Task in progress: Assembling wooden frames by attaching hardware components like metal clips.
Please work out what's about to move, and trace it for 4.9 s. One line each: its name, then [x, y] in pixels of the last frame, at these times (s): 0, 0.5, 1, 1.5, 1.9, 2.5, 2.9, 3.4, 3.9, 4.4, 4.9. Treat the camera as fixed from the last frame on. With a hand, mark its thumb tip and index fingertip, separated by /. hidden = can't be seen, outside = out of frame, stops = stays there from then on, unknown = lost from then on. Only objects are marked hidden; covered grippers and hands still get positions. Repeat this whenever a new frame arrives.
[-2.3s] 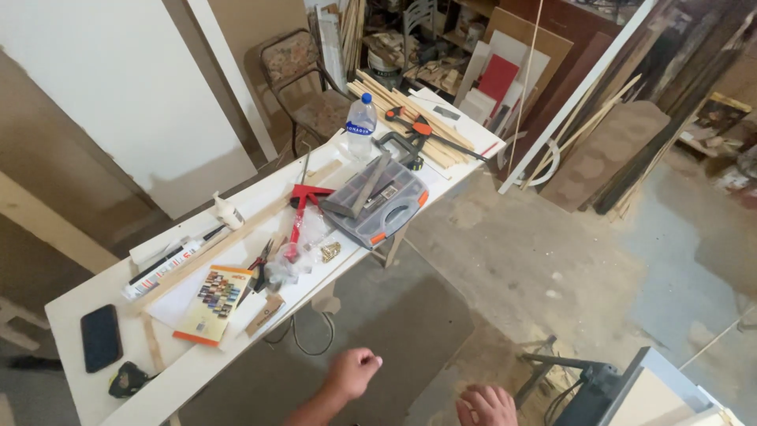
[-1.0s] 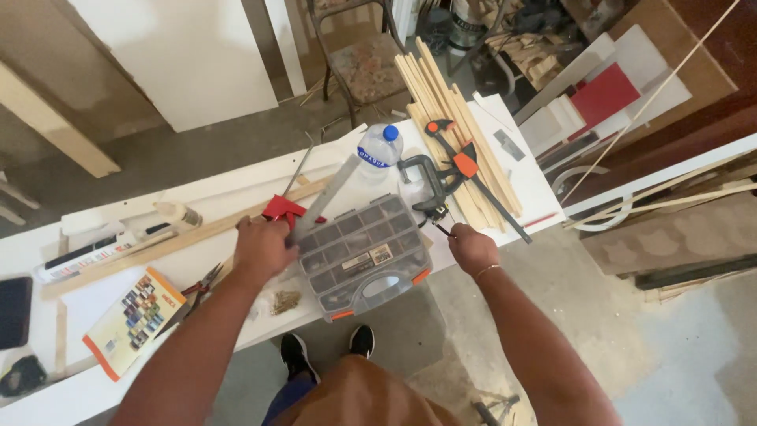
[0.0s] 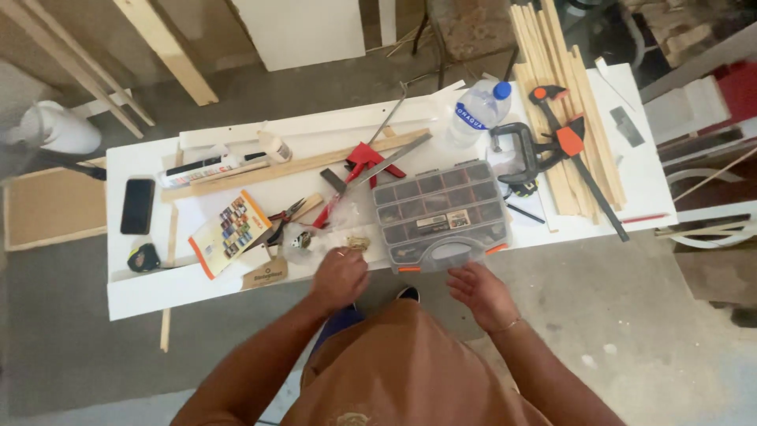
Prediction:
plastic hardware organizer case with clear lid: [440, 217] [444, 221] [440, 217] [440, 224] [462, 283] outside outside outside outside outside outside
left hand: [370, 271]/[360, 272] [389, 229]/[383, 195] [377, 193]/[389, 174] [371, 199]/[382, 179] [380, 207]/[389, 199] [424, 389]/[438, 387] outside outside outside outside outside
right hand: [470, 263]/[461, 266] [494, 211]/[480, 214] [488, 242]/[489, 251] [470, 258]/[463, 260] [496, 333]/[484, 330] outside outside outside outside outside outside

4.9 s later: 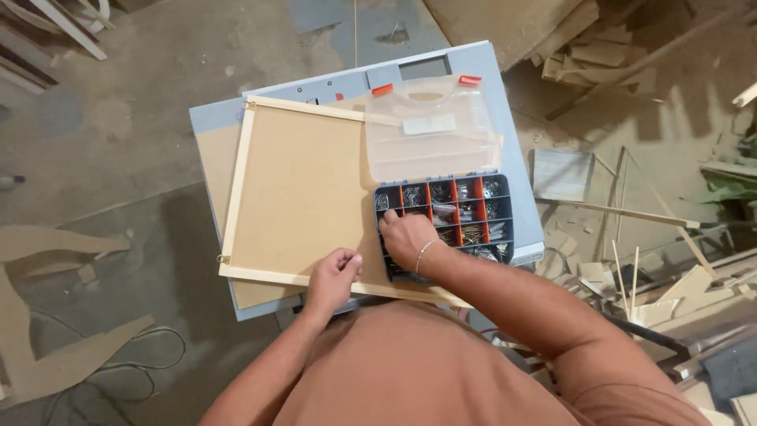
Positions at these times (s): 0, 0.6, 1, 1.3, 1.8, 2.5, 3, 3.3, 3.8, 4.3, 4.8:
left hand: [358, 258]/[362, 258] [342, 265]/[347, 266] [339, 266]/[342, 266] [331, 273]/[336, 273] [339, 266]/[341, 272] [374, 237]/[376, 222] [410, 251]/[389, 231] [407, 249]/[388, 234] [402, 242]/[385, 237] [389, 209]/[391, 206] [386, 195]/[390, 195]
right hand: [391, 240]/[390, 228] [389, 230]/[390, 234] [389, 232]/[388, 230] [387, 232]/[388, 227] [385, 218]/[383, 216] [391, 240]/[395, 230] [401, 191]/[401, 191] [419, 185]/[418, 184] [428, 228]/[425, 225] [425, 230]/[422, 227] [494, 210]/[484, 216]

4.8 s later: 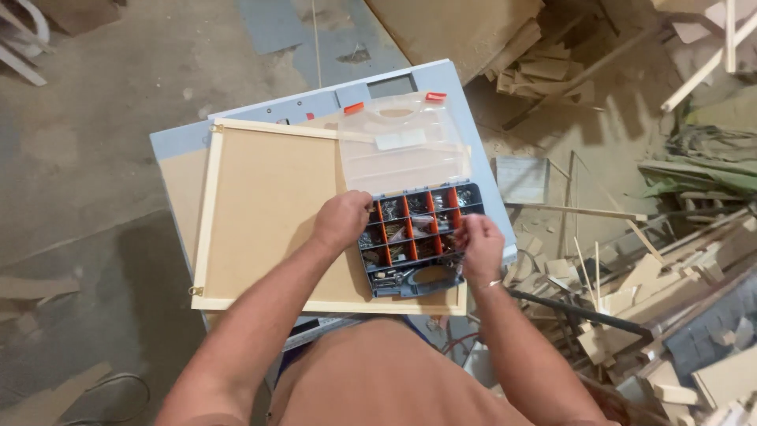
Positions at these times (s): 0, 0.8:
left hand: [365, 209]/[369, 209] [357, 254]/[363, 231]
right hand: [470, 216]/[462, 222] [461, 290]/[470, 266]

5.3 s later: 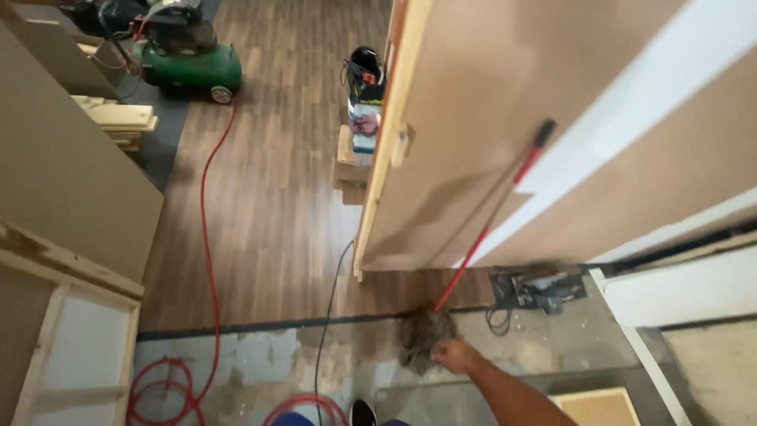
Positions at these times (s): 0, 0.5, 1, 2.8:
purple cloth rag: [364, 124] [364, 124] [364, 124] [367, 57]

